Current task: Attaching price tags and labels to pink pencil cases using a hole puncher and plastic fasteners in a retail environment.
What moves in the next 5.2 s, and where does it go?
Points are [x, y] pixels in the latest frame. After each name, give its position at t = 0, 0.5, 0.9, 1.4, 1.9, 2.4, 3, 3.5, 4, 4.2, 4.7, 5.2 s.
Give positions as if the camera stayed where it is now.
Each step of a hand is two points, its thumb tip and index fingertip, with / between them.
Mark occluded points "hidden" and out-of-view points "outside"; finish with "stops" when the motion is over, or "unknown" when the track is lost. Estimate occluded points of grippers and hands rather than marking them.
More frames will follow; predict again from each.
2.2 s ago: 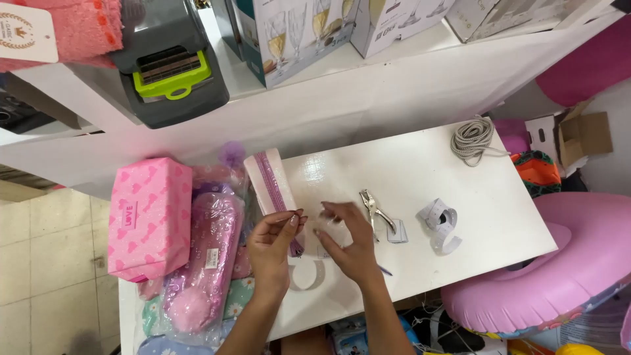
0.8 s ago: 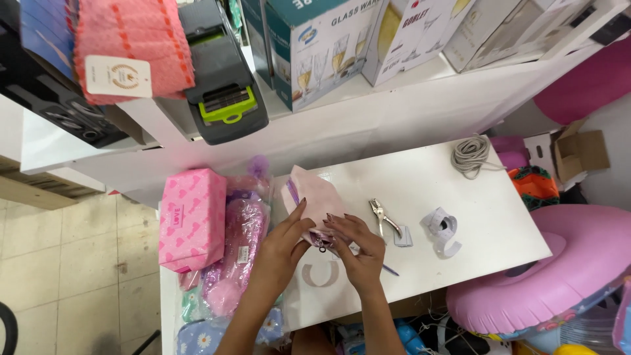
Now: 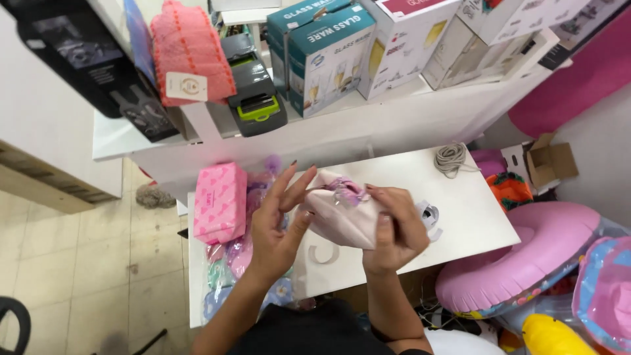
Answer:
pale pink pencil case with iridescent purple zipper: [341, 211] [348, 238] [344, 243] [333, 231] [327, 236] [314, 247] [311, 238] [312, 237] [315, 235] [317, 229] [320, 235] [321, 235]
left hand: [309, 209]/[298, 169] [308, 239]/[332, 209] [310, 256]/[332, 191] [320, 225]/[312, 198] [308, 215]/[308, 214] [297, 206]/[298, 205] [303, 210]/[306, 211] [303, 211]/[304, 212] [301, 210]/[301, 210] [307, 210]/[305, 210] [320, 212]/[319, 214] [320, 200]/[319, 199]
right hand: [383, 215]/[375, 194] [402, 211]/[386, 184] [371, 251]/[368, 194] [316, 241]/[354, 210] [309, 235]/[344, 228] [336, 258]/[337, 245] [332, 257]/[328, 256] [329, 245]/[329, 251] [338, 239]/[334, 246] [335, 232]/[336, 216] [331, 221]/[324, 207] [329, 206]/[327, 205]

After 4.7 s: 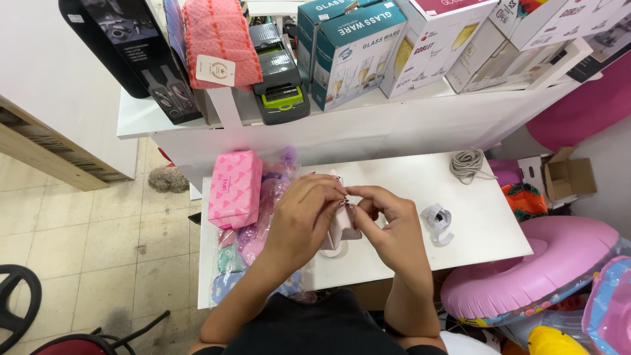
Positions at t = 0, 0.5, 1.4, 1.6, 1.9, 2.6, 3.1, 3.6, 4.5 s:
pale pink pencil case with iridescent purple zipper: [340, 221] [339, 222] [332, 200] [329, 202] [326, 200] [332, 207] [340, 203] [348, 207] [355, 206]
left hand: [343, 198]/[341, 200] [341, 187]/[340, 187] [329, 195]/[333, 185] [323, 202]/[327, 192] [323, 202]/[324, 198] [326, 202]/[325, 199] [343, 203]/[344, 200] [352, 204]/[354, 203] [359, 207]/[363, 205]
right hand: [351, 209]/[346, 194] [349, 195]/[347, 194] [338, 191]/[334, 194] [331, 198]/[328, 200] [332, 205]/[331, 203] [337, 208]/[335, 197] [345, 201]/[346, 200] [352, 236]/[349, 229] [355, 239]/[356, 233]

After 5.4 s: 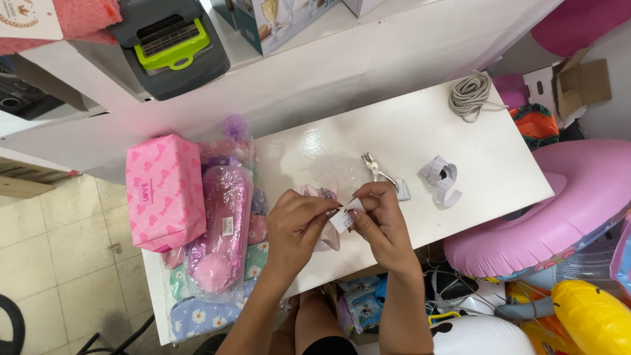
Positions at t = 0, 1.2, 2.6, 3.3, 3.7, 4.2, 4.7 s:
white paper price tag: [347, 216] [344, 217] [348, 220] [342, 208] [338, 201] [341, 207] hidden
left hand: [332, 206]/[339, 203] [333, 209]/[341, 207] [323, 205]/[329, 201] [327, 206]/[330, 200] [323, 210]/[328, 208] [322, 213]/[327, 213] [315, 215]/[326, 218]
right hand: [356, 210]/[357, 195] [347, 202]/[340, 191] [350, 204]/[347, 203] [347, 207]/[336, 205] [343, 214]/[358, 194] [339, 218]/[344, 200] [340, 227]/[338, 221]

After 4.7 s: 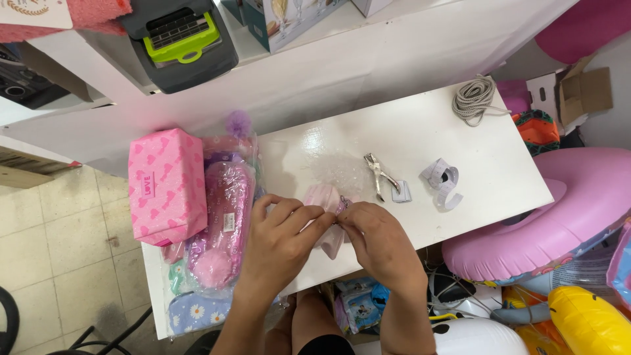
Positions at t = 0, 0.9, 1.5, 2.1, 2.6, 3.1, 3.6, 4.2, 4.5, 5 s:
pale pink pencil case with iridescent purple zipper: [327, 215] [324, 211] [323, 208] [323, 204] [324, 203] [323, 205] [320, 237] [354, 306] [312, 232] [364, 184]
white paper price tag: hidden hidden hidden hidden hidden hidden hidden [295, 275] [153, 272] [230, 218]
left hand: [318, 211]/[330, 215] [321, 209]/[327, 207] [327, 203]/[327, 203] [324, 206]/[326, 206] [319, 205]/[324, 204] [323, 200]/[323, 195] [310, 206]/[317, 204] [206, 244]/[228, 228] [6, 271]/[30, 247] [290, 324]/[97, 181]
right hand: [343, 225]/[340, 218] [336, 210]/[332, 209] [337, 205]/[330, 207] [335, 203]/[330, 204] [335, 203]/[331, 205] [334, 198]/[330, 199] [325, 213]/[330, 205] [330, 320]/[406, 197] [374, 232]/[426, 156] [424, 169]/[505, 135]

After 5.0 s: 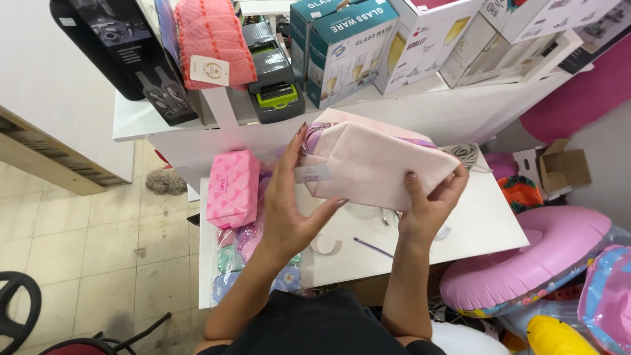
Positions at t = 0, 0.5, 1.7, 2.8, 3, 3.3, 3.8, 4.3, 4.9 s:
pale pink pencil case with iridescent purple zipper: [377, 163] [381, 153] [371, 169] [354, 175] [354, 172] [340, 160] [320, 142] [311, 142] [324, 144]
white paper price tag: [312, 174] [323, 181] [344, 217] [333, 232] [338, 233] [335, 228] [316, 218] [318, 215] [320, 214]
left hand: [345, 197]/[296, 132] [340, 182]/[309, 137] [360, 215]/[339, 177] [294, 232]/[321, 154] [318, 209]/[320, 154] [312, 226]/[310, 149] [307, 214]/[292, 154] [299, 200]/[291, 150] [300, 201]/[290, 142]
right hand: [409, 171]/[453, 157] [414, 161]/[445, 143] [414, 165]/[404, 145] [384, 169]/[385, 149] [380, 168]/[391, 145] [362, 187]/[374, 145] [301, 229]/[335, 201] [337, 226]/[328, 211] [317, 219]/[353, 167]

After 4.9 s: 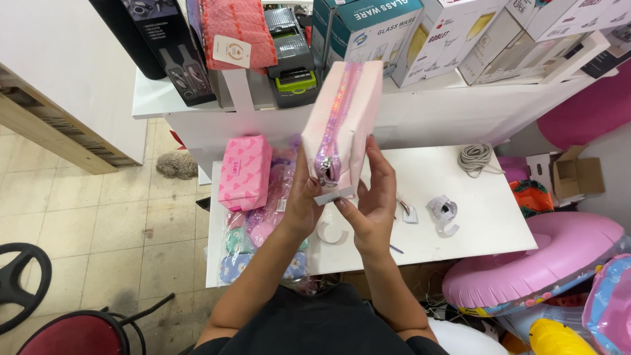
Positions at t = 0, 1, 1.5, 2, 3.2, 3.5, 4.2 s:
pale pink pencil case with iridescent purple zipper: [343, 126] [368, 146] [367, 163] [364, 191] [355, 157] [354, 166] [357, 172]
white paper price tag: [334, 195] hidden hidden hidden hidden hidden [277, 207]
left hand: [316, 180]/[308, 124] [331, 205]/[345, 138] [315, 199]/[334, 149] [297, 167]/[341, 154] [310, 180]/[277, 146] [306, 183]/[296, 150] [300, 207]/[280, 164]
right hand: [331, 199]/[370, 150] [389, 183]/[384, 141] [399, 190]/[430, 153] [427, 192]/[429, 145] [404, 194]/[431, 165] [409, 200]/[428, 173] [421, 201]/[415, 190]

